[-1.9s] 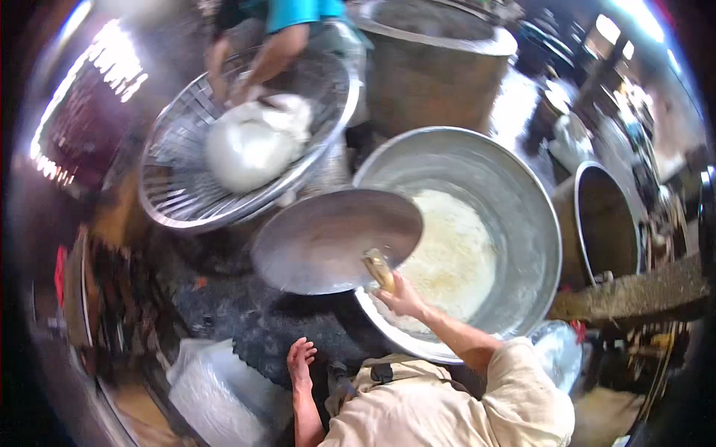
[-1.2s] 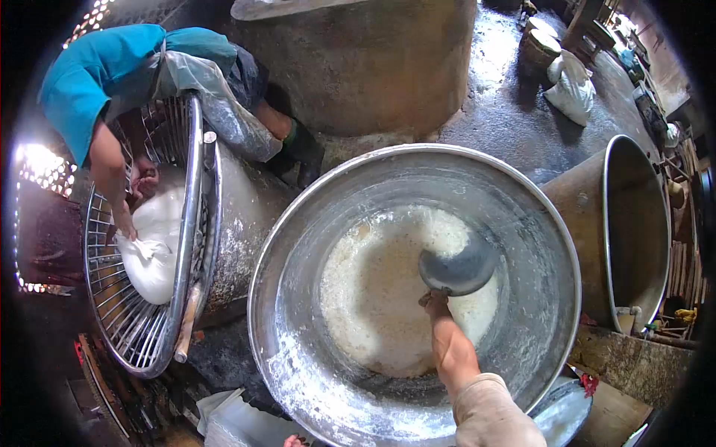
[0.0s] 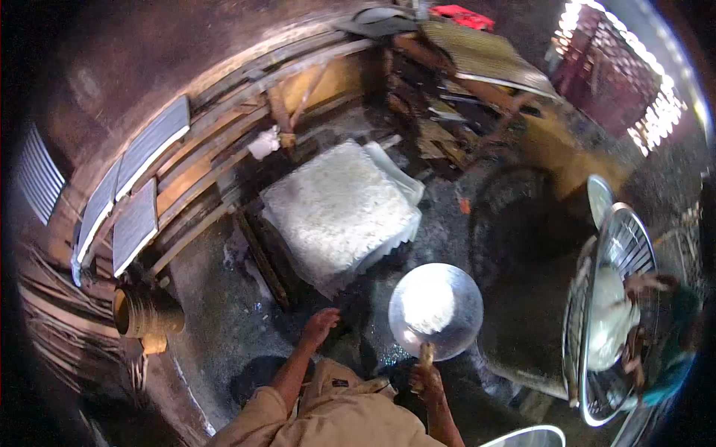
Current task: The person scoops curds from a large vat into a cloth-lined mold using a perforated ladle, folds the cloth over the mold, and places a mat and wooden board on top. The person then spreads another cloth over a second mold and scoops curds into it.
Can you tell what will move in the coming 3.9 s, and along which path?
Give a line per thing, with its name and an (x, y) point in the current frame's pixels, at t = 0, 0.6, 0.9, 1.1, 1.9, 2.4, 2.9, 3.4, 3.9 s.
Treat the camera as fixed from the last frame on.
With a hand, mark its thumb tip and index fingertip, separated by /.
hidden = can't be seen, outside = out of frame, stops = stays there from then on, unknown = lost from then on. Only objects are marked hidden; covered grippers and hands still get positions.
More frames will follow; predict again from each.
metal ladle with wooden handle: (436, 311) (365, 224) (384, 196) (429, 244) (491, 425) (496, 418) hidden hidden hidden
left hand: (335, 315)/(338, 311) (270, 325)/(276, 325) (284, 300)/(290, 296) (315, 301)/(320, 296) (395, 333)/(397, 329) (372, 308)/(374, 307) (367, 290)/(367, 290) (346, 289)/(352, 283) (354, 295)/(357, 290)
right hand: (419, 367)/(420, 366) (374, 247)/(367, 259) (399, 241)/(404, 232) (456, 295)/(465, 279) outside/(513, 438) (503, 444)/(508, 425) (454, 278)/(453, 277) (401, 270)/(400, 272) (378, 291)/(373, 291)

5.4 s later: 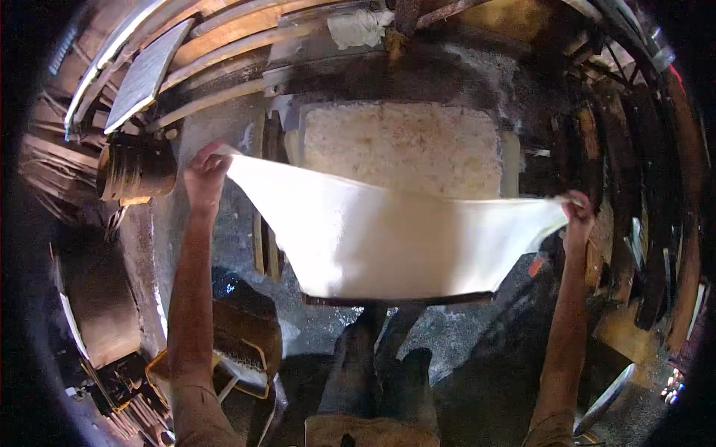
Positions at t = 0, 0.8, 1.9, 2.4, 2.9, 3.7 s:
white lining cloth: (392, 235) (402, 213) (409, 177) (408, 162) (404, 201) (401, 207)
left hand: (227, 161)/(223, 145) (281, 137)/(279, 136) (354, 97)/(347, 93) (315, 75)/(307, 72) (285, 243)/(283, 242) (278, 210)/(278, 212)
right hand: (567, 205)/(570, 195) (518, 166)/(519, 167) (461, 99)/(466, 102) (496, 91)/(502, 92) (524, 239)/(526, 235) (531, 213)/(529, 210)

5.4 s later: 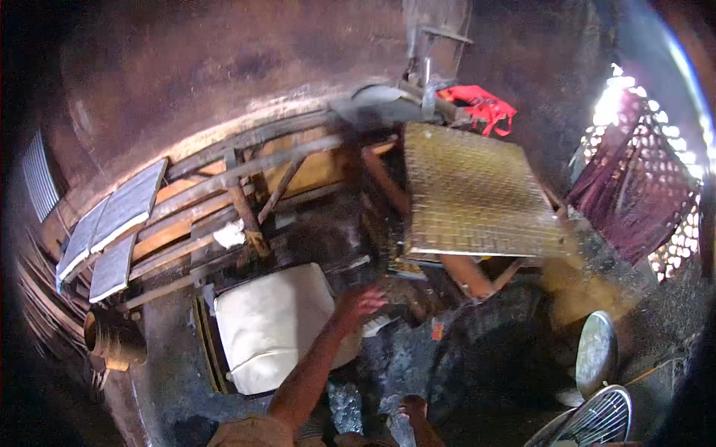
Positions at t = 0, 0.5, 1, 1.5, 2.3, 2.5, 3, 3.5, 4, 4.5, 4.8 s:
white lining cloth: (277, 326) (277, 326) (277, 326) (277, 326) (277, 326) (248, 356) (224, 355) (261, 346) (355, 319) (347, 315) (348, 298)
woven bamboo mat: (475, 192) (441, 215) (273, 319) (285, 341) (293, 334) stops
left hand: (363, 290)/(372, 288) (367, 285)/(365, 283) (249, 376)/(249, 374) (253, 390)/(254, 391) (269, 398)/(273, 403) (272, 390)/(275, 391) (243, 377)/(243, 381) (314, 385)/(315, 372) (328, 278)/(327, 267) (346, 274)/(348, 271) (337, 285)/(337, 277)
right hand: (411, 392)/(404, 395) (540, 311)/(533, 301) (340, 343)/(346, 330) (373, 346)/(378, 343) (269, 349)/(269, 344) (239, 326)/(233, 316) (232, 340)/(229, 336) (334, 303)/(336, 302) (370, 340)/(383, 332) (362, 331)/(369, 328) (355, 341)/(363, 331)

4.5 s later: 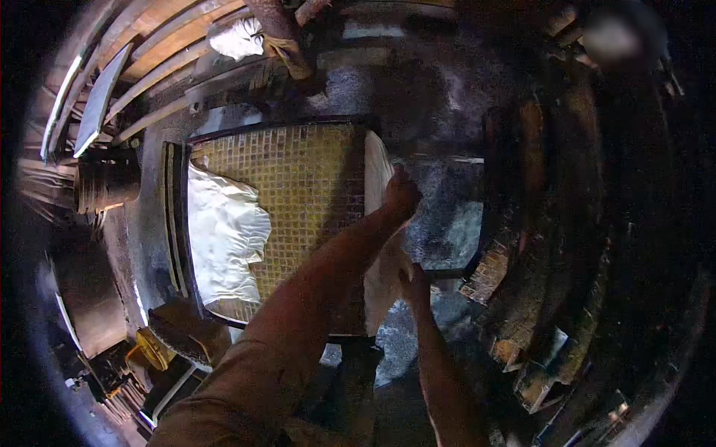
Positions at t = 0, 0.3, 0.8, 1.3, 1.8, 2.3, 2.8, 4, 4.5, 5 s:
white lining cloth: (386, 263) (402, 268) (218, 274) (218, 274) (218, 274) (218, 274) hidden hidden hidden hidden
wooden board with battens: hidden hidden hidden hidden hidden outside (235, 297) (250, 254) (250, 239) (240, 273)
left hand: (421, 177)/(426, 171) (394, 203)/(400, 187) (181, 326)/(182, 321) (425, 347)/(440, 314) unknown
right hand: (397, 274)/(410, 268) (374, 329)/(398, 313) (257, 347)/(260, 326) (435, 430)/(435, 426) outside outside (410, 361)/(409, 351) (397, 313)/(404, 299) (366, 299)/(377, 290) (380, 372)/(382, 357)

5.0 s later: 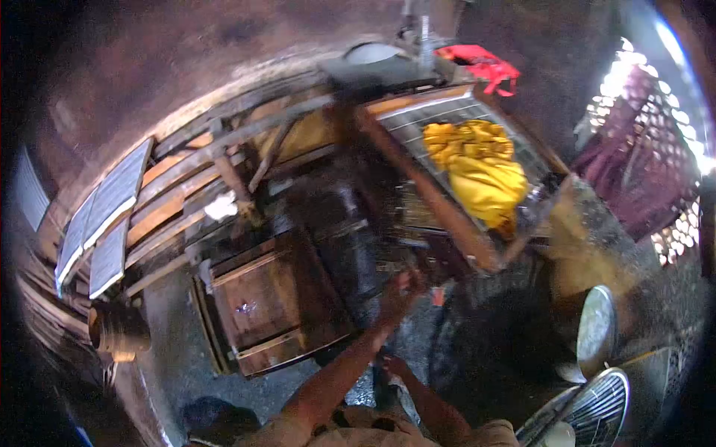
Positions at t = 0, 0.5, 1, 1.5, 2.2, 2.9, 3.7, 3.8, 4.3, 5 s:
wooden mold frame with grid bottom: (464, 173) (470, 173) (376, 296) (300, 306) (278, 307) (277, 312) (280, 320) (280, 319) (277, 323) (279, 327)
yellow cloth: (479, 170) (479, 170) (374, 304) (299, 325) (278, 317) (274, 316) (275, 317) (275, 317) (273, 321) (276, 323)
left hand: (414, 289)/(402, 274) (447, 240)/(426, 225) (277, 327)/(276, 324) (252, 343)/(253, 343) (234, 340)/(234, 340) (254, 389)/(256, 390) (246, 379)/(248, 377) (245, 378)/(248, 378) (245, 379)/(248, 381) (256, 387)/(256, 384)
right hand: (388, 363)/(384, 356) (513, 328)/(506, 326) (503, 302)/(497, 294) (407, 299)/(410, 289) (364, 286)/(365, 279) (379, 337)/(384, 335) (375, 329)/(376, 326) (375, 328)/(375, 324) (371, 331)/(370, 329) (379, 337)/(385, 333)

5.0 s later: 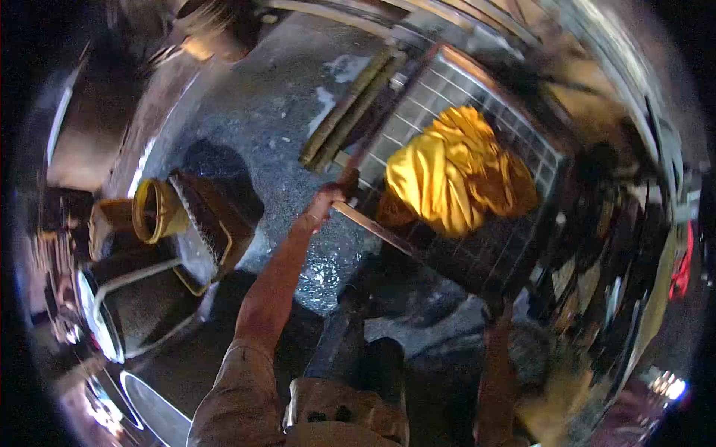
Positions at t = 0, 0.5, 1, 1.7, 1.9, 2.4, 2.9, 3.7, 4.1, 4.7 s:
wooden mold frame with grid bottom: (453, 179) (457, 180) (460, 173) (461, 165) (462, 161) (467, 150) stops
yellow cloth: (456, 173) (454, 189) (457, 190) (461, 165) (464, 161) (472, 157) (487, 169) hidden hidden hidden
left hand: (342, 199)/(342, 194) (380, 144)/(376, 147) (438, 67)/(432, 75) (407, 61)/(397, 73) (415, 66)/(400, 54) (483, 148)/(485, 115) (491, 145)/(491, 138) unknown
right hand: (506, 300)/(501, 297) (542, 254)/(547, 253) (566, 195)/(574, 190) (550, 191)/(557, 184) (544, 187)/(554, 178) (552, 200)/(559, 194) (498, 249)/(491, 240) (510, 419)/(536, 403) unknown

